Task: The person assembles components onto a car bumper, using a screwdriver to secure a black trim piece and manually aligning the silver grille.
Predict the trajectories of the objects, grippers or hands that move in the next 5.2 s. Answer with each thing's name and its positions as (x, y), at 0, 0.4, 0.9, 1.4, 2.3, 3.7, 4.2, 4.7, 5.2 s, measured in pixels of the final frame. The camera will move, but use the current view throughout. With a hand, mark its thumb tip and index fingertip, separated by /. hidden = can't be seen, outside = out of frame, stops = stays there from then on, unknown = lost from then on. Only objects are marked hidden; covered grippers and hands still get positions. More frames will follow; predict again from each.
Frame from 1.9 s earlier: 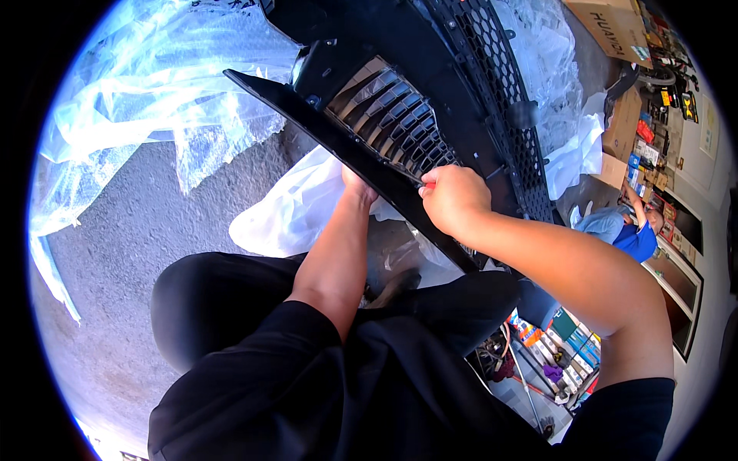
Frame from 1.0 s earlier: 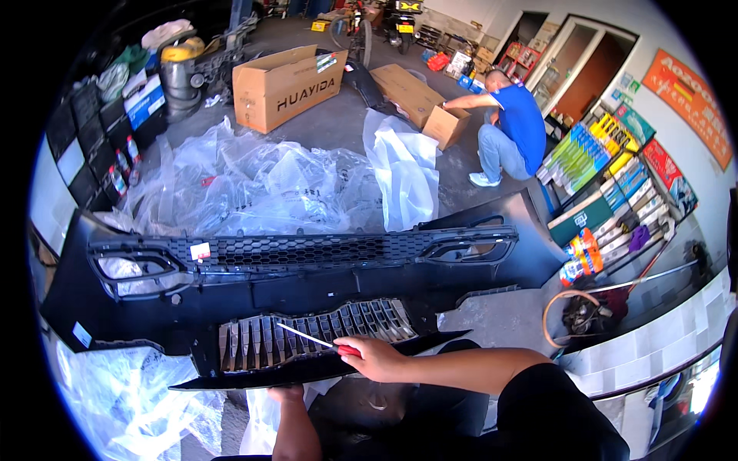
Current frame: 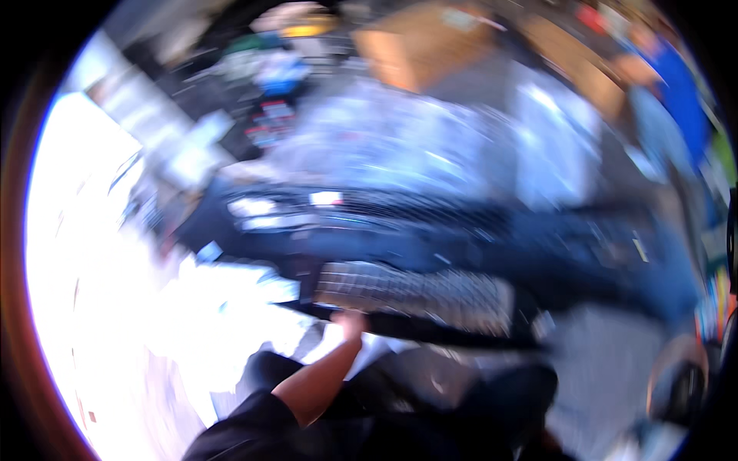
left hand: (354, 322)/(350, 321) (298, 385)/(290, 384) (289, 428)/(290, 422) unknown
right hand: (505, 369)/(509, 369) (502, 397)/(502, 385) (482, 453)/(481, 441) unknown

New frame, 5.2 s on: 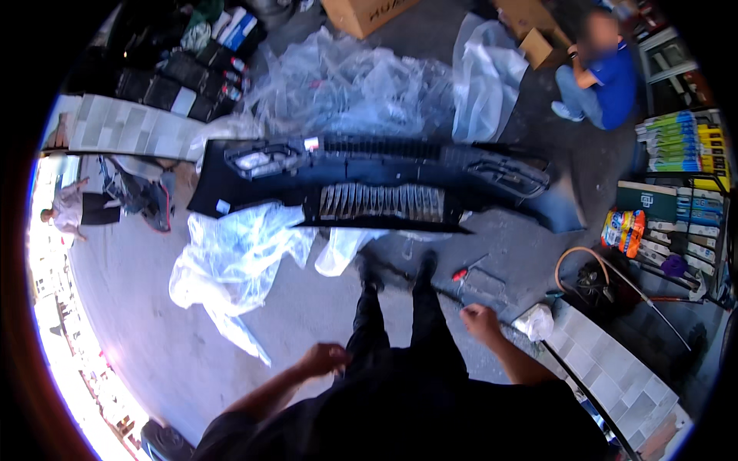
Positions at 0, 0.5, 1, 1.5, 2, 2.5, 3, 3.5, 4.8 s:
left hand: (343, 357)/(342, 357) (308, 324)/(308, 320) (295, 322)/(296, 317) (287, 325)/(289, 319) (340, 331)/(346, 325) (349, 338)/(362, 339) (342, 361)/(349, 350) (328, 283)/(330, 283) (313, 204)/(316, 204)
right hand: (457, 311)/(459, 313) (295, 352)/(297, 343) (283, 358)/(289, 344) (317, 341)/(328, 336) (360, 327)/(354, 324) (364, 330)/(362, 319) (359, 368)/(363, 352) (457, 286)/(466, 289) (488, 215)/(490, 216)

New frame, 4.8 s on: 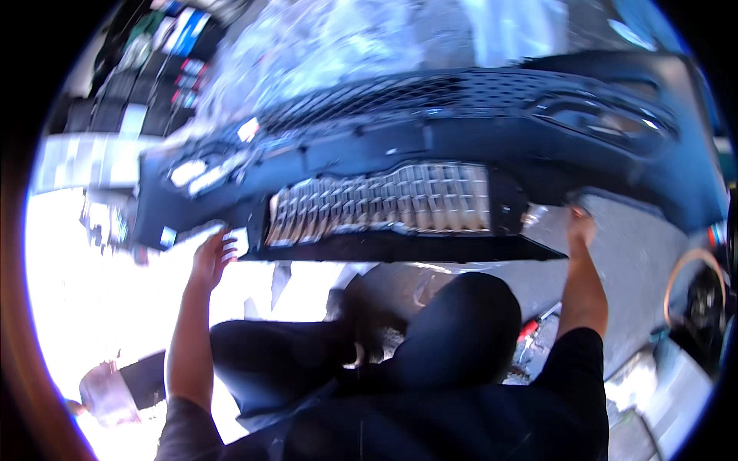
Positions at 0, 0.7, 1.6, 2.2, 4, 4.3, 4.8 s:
black car bumper with silver grille: (381, 150) (365, 159) (356, 164) (349, 164) (370, 160) (366, 158) (368, 154)
left hand: (223, 234)/(232, 232) (244, 279)/(252, 283) (364, 249)/(382, 238) (333, 257)/(366, 243) (390, 244)/(403, 231) (394, 243)/(407, 234) (459, 275)/(472, 280)
right hand: (573, 208)/(575, 209) (583, 204)/(585, 208) (590, 177)/(593, 174) (439, 201)/(442, 200) (420, 241)/(420, 237) (413, 241)/(414, 238) (423, 242)/(424, 236)

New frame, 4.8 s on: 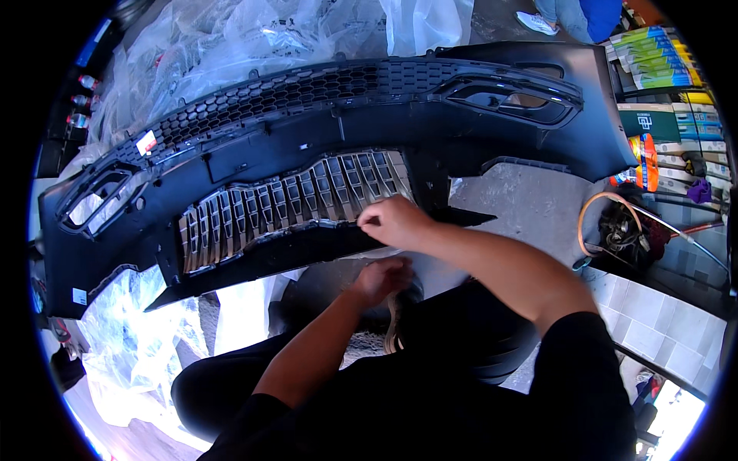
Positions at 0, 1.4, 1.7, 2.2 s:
black car bumper with silver grille: (297, 144) (306, 144) (304, 135) (332, 125)
left hand: (397, 256)/(408, 258) (406, 258)/(393, 237) (369, 248)/(362, 244) (365, 218)/(333, 205)
right hand: (365, 228)/(363, 223) (484, 218)/(456, 222) (453, 201)/(433, 200) (474, 176)/(463, 174)

